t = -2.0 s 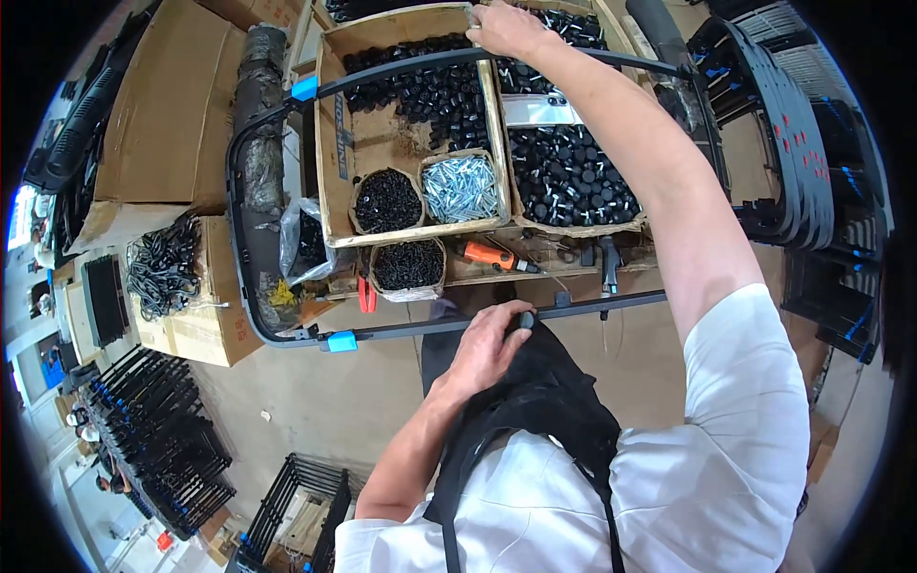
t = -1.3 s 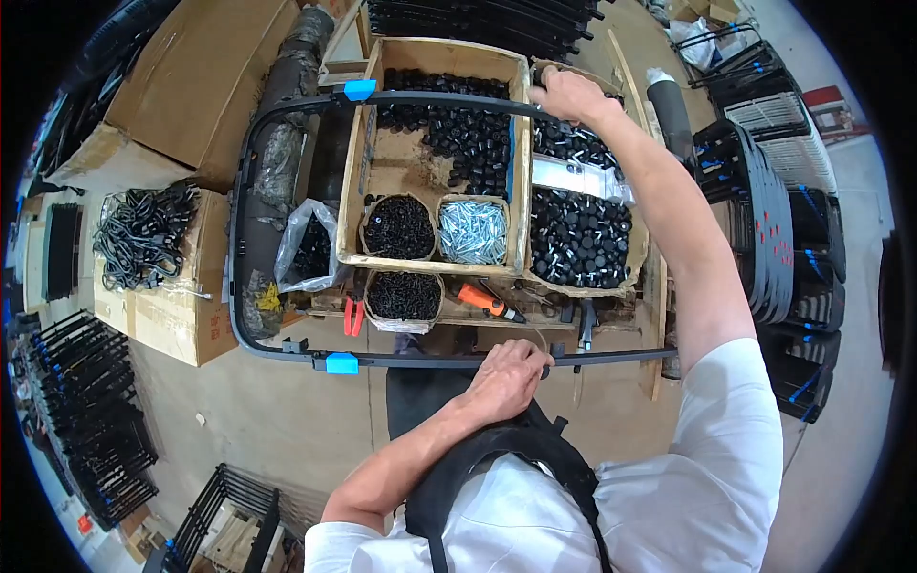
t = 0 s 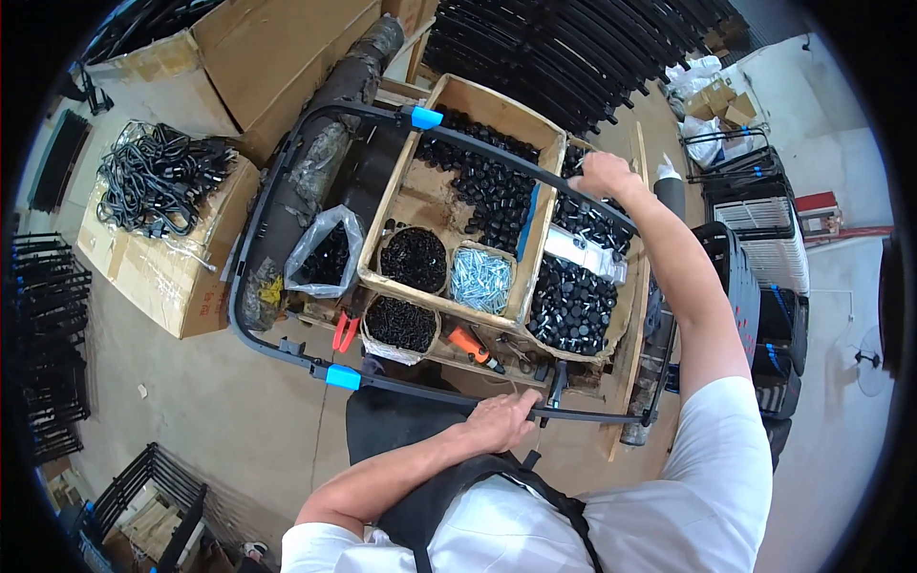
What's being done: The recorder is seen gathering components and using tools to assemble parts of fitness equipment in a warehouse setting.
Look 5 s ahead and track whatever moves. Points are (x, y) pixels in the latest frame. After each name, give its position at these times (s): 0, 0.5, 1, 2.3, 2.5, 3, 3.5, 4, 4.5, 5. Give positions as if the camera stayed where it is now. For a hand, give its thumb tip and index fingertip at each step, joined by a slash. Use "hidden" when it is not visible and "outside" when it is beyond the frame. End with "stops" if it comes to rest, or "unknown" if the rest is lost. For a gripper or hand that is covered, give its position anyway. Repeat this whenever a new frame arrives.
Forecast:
round black threaded foot knob: (580, 172) (587, 171) (585, 186) (590, 183) (590, 183) (601, 182) (602, 183) (589, 181) (589, 172) (584, 171)
right hand: (580, 186)/(594, 184) (577, 167)/(594, 179) (579, 178)/(600, 180) (589, 212)/(609, 197) (597, 203)/(608, 191) (601, 180)/(601, 181) (598, 184)/(595, 180) (601, 187)/(602, 185) (598, 189)/(598, 186) (577, 191)/(583, 174)

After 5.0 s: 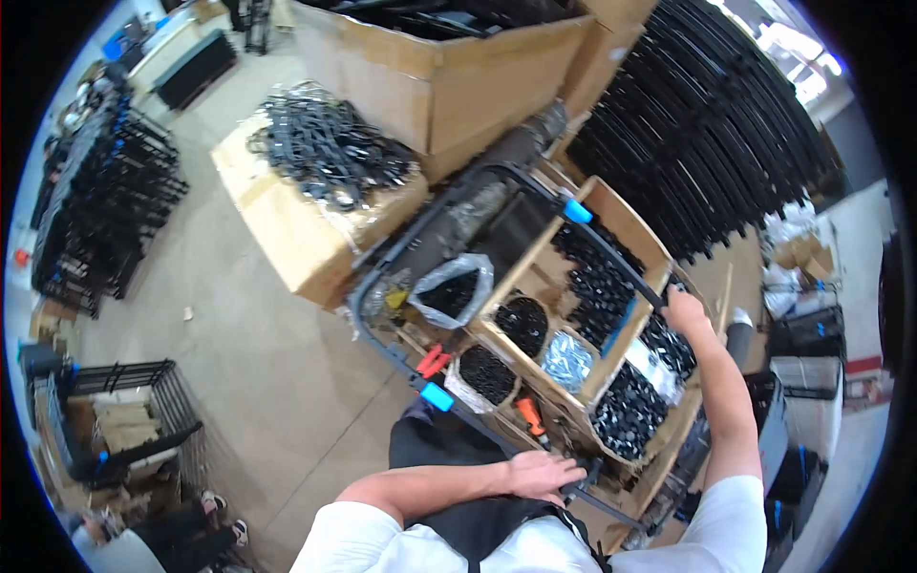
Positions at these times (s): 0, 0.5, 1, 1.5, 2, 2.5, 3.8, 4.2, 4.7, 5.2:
black power cord: hidden hidden (292, 145) (187, 104) (444, 357) (454, 365) (459, 374) (466, 379) (466, 378) (481, 417)
left hand: (556, 506)/(578, 472) (509, 401)/(529, 383) (300, 132)/(289, 144) (194, 92)/(196, 101) (427, 373)/(435, 379) (443, 387)/(440, 391) (444, 394)/(442, 395) (441, 401)/(437, 401) (442, 402)/(435, 402) (438, 431)/(440, 422)
right hand: (659, 311)/(667, 297) (610, 396)/(612, 383) (577, 480)/(590, 488) (578, 502)/(587, 496) (579, 499)/(585, 495) (573, 502)/(575, 500) (571, 499)/(578, 499) (557, 476)/(571, 483) (550, 482)/(577, 483) (530, 379)/(512, 397)

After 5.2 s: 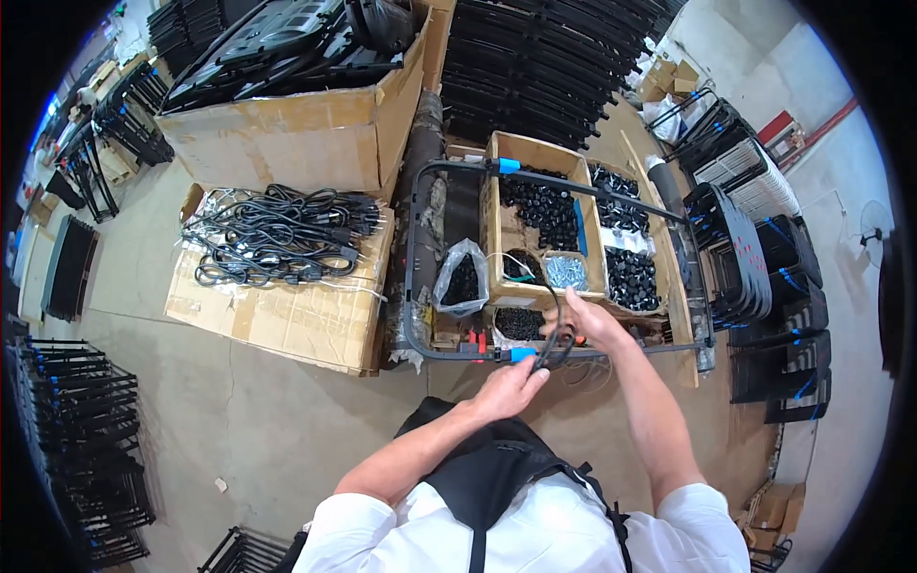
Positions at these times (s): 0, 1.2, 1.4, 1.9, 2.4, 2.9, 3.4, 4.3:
black power cord: (553, 344) (594, 403) (575, 417) (525, 437) (488, 434) (478, 419) (477, 415) (476, 406)
left hand: (538, 374)/(530, 370) (552, 380)/(551, 366) (556, 388)/(551, 385) (497, 411)/(494, 403) (452, 400)/(458, 401) (453, 373)/(458, 383) (447, 372)/(448, 380) (444, 378)/(443, 383)
right hand: (563, 295)/(557, 318) (594, 411)/(589, 409) (580, 426)/(581, 426) (530, 444)/(533, 444) (490, 441)/(495, 445) (478, 423)/(482, 429) (475, 420)/(478, 428) (467, 418)/(464, 424)

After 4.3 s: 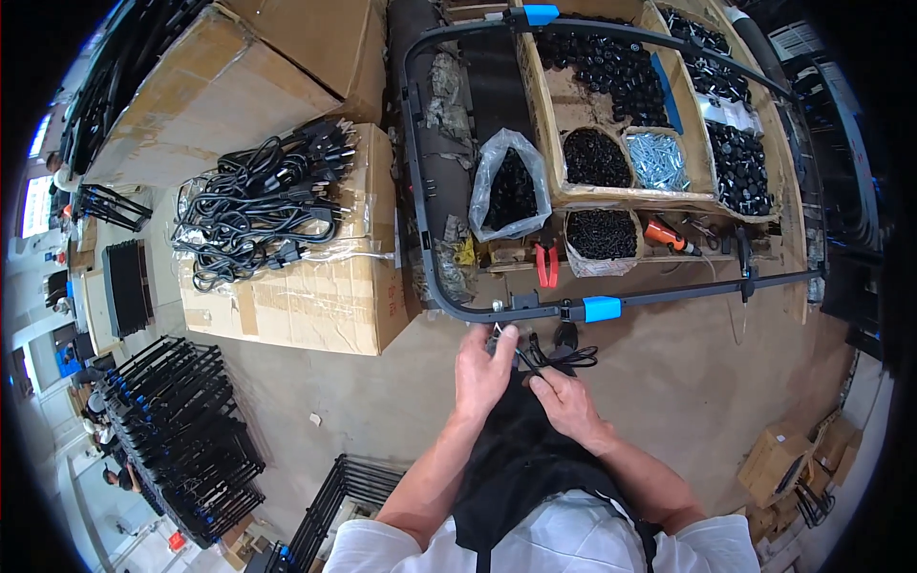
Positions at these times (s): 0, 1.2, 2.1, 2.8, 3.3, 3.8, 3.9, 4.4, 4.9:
black power cord: (547, 362) (503, 339) (497, 301) (519, 332) (522, 334) (529, 340) (530, 343) (532, 356) (513, 350)
small black cord clip: hidden hidden hidden hidden hidden hidden (516, 189) (575, 342) (509, 317)
left hand: (503, 331)/(505, 332) (500, 355)/(516, 353) (499, 332)/(503, 330) (509, 323)/(517, 324) (510, 320)/(519, 320) (511, 318)/(520, 320) (511, 318)/(519, 321) (509, 315)/(515, 316) (503, 311)/(508, 314)
right hand: (534, 380)/(533, 382) (521, 184)/(518, 200) (456, 236)/(470, 239) (517, 195)/(521, 196) (516, 201)/(518, 190) (514, 190)/(513, 174) (518, 199)/(519, 185) (582, 339)/(576, 326) (513, 311)/(507, 305)

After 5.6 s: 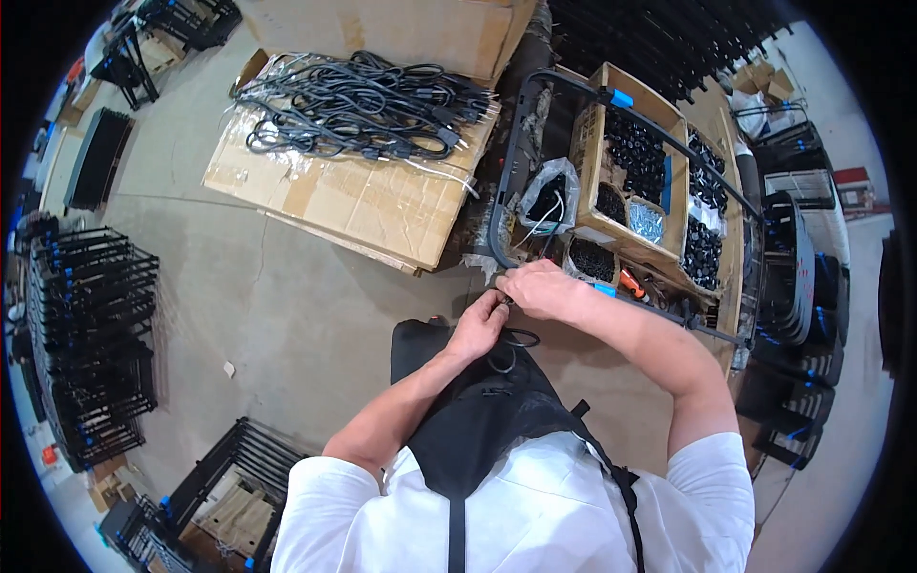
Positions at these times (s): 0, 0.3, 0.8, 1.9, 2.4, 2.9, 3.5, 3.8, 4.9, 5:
black power cord: (509, 337) (507, 334) (502, 331) (499, 329) (514, 329) (521, 328) (509, 333) (524, 308) stops
red-handled pliers: (547, 261) (547, 261) (547, 261) (547, 261) (540, 292) (542, 333) (551, 330) (549, 332) (530, 331) (542, 336)
small black cord clip: (515, 294) (514, 295) (510, 297) (503, 312) (506, 311) (510, 307) (508, 296) (521, 285) hidden hidden
left hand: (504, 306)/(506, 303) (507, 305)/(509, 302) (508, 304)/(512, 304) (497, 315)/(499, 318) (504, 314)/(508, 318) (509, 310)/(514, 316) (500, 300)/(505, 304) (522, 248)/(509, 240) (534, 243)/(511, 243) (538, 243)/(517, 244)
right hand: (518, 296)/(509, 288) (527, 293)/(527, 286) (523, 298)/(517, 291) (523, 327)/(527, 313) (531, 303)/(541, 300) (529, 365)/(542, 321) (530, 365)/(539, 312) (522, 356)/(533, 311) (501, 343)/(504, 322) (517, 349)/(514, 344)

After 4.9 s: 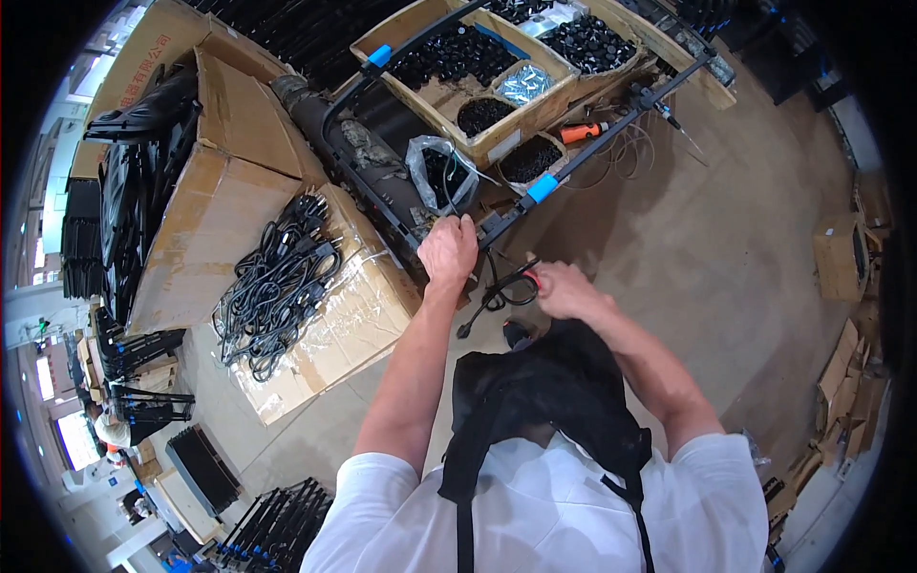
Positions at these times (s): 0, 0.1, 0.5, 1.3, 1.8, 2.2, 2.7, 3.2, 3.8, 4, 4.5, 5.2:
red-handled pliers: (533, 278) (545, 271) (564, 202) (513, 208) stops
black vented plastic cover: hidden hidden hidden (150, 149) (91, 75) (318, 97) (412, 167) (402, 175) (372, 161) stops
orange electric screwdriver: (580, 133) (580, 133) (580, 133) (580, 133) (580, 133) (580, 133) (580, 133) (580, 133) (580, 133) (580, 133) (589, 135) (674, 161)
left hand: (467, 216)/(459, 233) (470, 213)/(462, 229) (500, 181)/(477, 163) (115, 110)/(99, 139) unknown
right hand: (539, 300)/(526, 281) (554, 290)/(552, 286) (563, 208)/(562, 201) (585, 214)/(582, 210) (542, 17)/outside (418, 101)/(414, 70) (406, 171)/(412, 164) (427, 158)/(435, 145) (629, 198)/(627, 205) (594, 167)/(591, 176) (566, 133)/(568, 141) (658, 162)/(657, 153)

